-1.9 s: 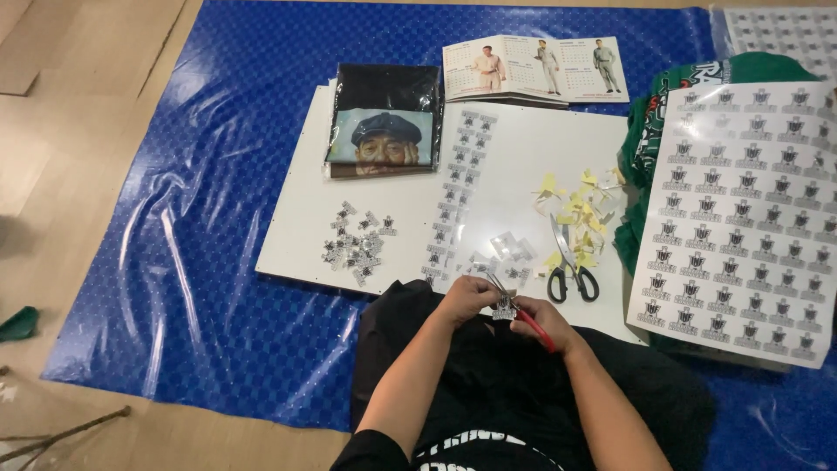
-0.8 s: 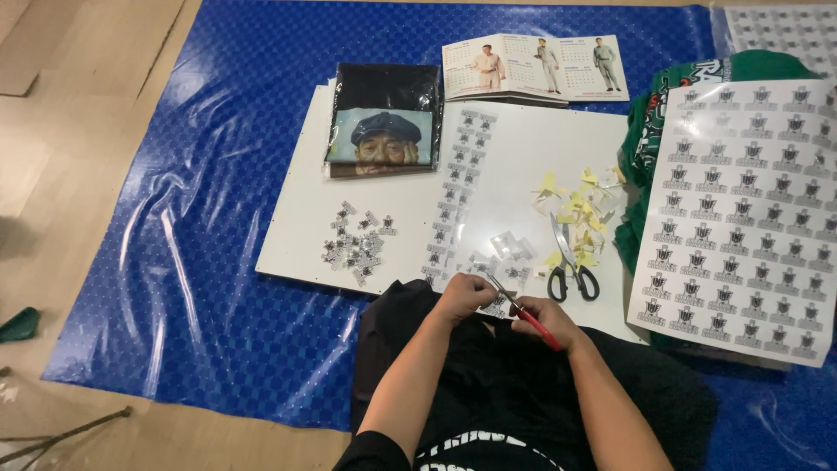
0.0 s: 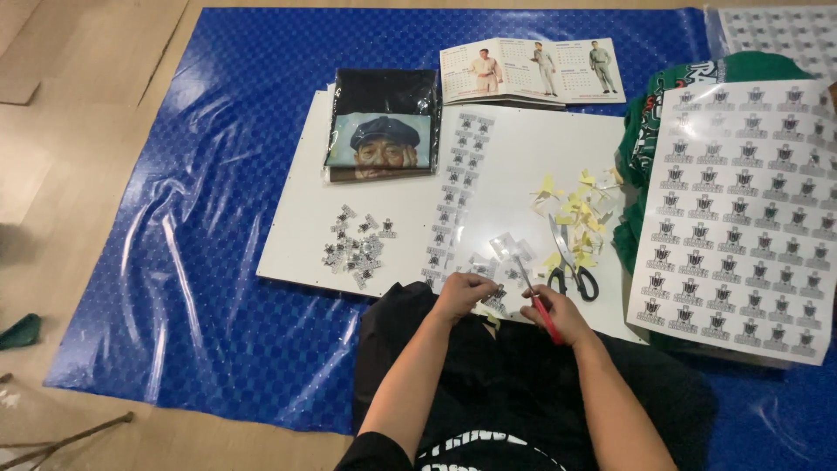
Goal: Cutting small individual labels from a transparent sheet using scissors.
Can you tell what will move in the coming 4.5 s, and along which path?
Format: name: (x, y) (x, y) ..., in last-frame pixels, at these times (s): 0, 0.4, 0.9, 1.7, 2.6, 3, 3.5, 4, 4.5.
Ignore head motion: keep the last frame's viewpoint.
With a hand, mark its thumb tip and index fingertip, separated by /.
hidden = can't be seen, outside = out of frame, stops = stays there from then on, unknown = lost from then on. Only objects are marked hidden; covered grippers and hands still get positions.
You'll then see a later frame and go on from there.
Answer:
red-handled scissors: (538, 302) (570, 306) (573, 301) (580, 269) (568, 276) (580, 280) (570, 288) (564, 295) (559, 290)
small transparent logo label: (497, 294) (436, 239) hidden hidden hidden hidden hidden hidden hidden
small transparent logo label: hidden hidden hidden hidden hidden hidden hidden (479, 277) (446, 243)
left hand: (493, 291)/(493, 291) (426, 237)/(425, 236) (494, 284)/(495, 273) (524, 312)/(536, 307) (482, 254)/(481, 241) (475, 271)/(479, 252) (483, 279)/(483, 253) (468, 288)/(469, 275) (443, 246)/(446, 239)
right hand: (518, 313)/(524, 298) (554, 317)/(568, 299) (581, 318)/(575, 293) (580, 283)/(585, 265) (570, 284)/(569, 275) (587, 289)/(587, 283) (573, 293)/(575, 283) (571, 300)/(567, 287) (563, 305)/(563, 285)

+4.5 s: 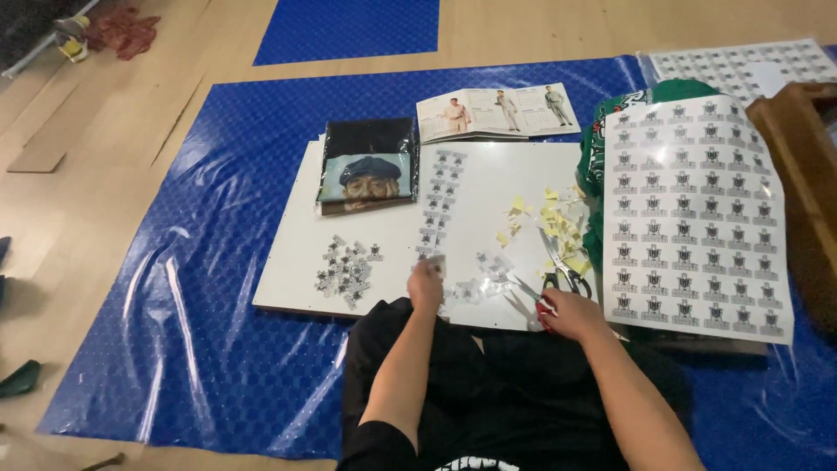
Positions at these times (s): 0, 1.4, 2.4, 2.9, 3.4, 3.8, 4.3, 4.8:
red-handled scissors: (540, 302) (486, 320) (570, 289) (564, 299) (543, 309) (540, 296) (570, 283) (573, 273)
small transparent logo label: (433, 266) (444, 278) (469, 299) (467, 294) stops
left hand: (430, 268)/(432, 263) (436, 283)/(436, 277) (463, 303)/(459, 292) stops
right hand: (545, 316)/(544, 298) (500, 327)/(499, 326) (575, 302)/(577, 296) (569, 306)/(572, 307) (551, 319)/(545, 312) (546, 302)/(542, 298) (570, 278)/(571, 283) (571, 264)/(581, 266)

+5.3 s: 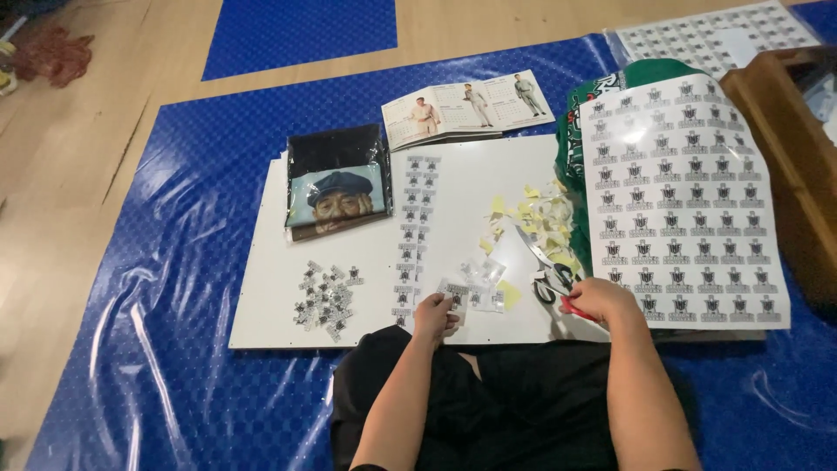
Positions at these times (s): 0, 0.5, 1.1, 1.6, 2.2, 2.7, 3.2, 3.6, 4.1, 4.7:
red-handled scissors: (569, 302) (549, 287) (509, 303) (507, 310) (506, 310) (510, 316) (510, 313) (500, 306) (481, 329) (486, 325)
right hand: (570, 300)/(568, 303) (548, 290)/(548, 285) (509, 321)/(504, 301) (513, 324)/(507, 306) (504, 328)/(500, 309) (505, 329)/(503, 315) (501, 324)/(501, 310) (485, 314)/(494, 297) (467, 331)/(470, 319) (468, 333)/(471, 318)

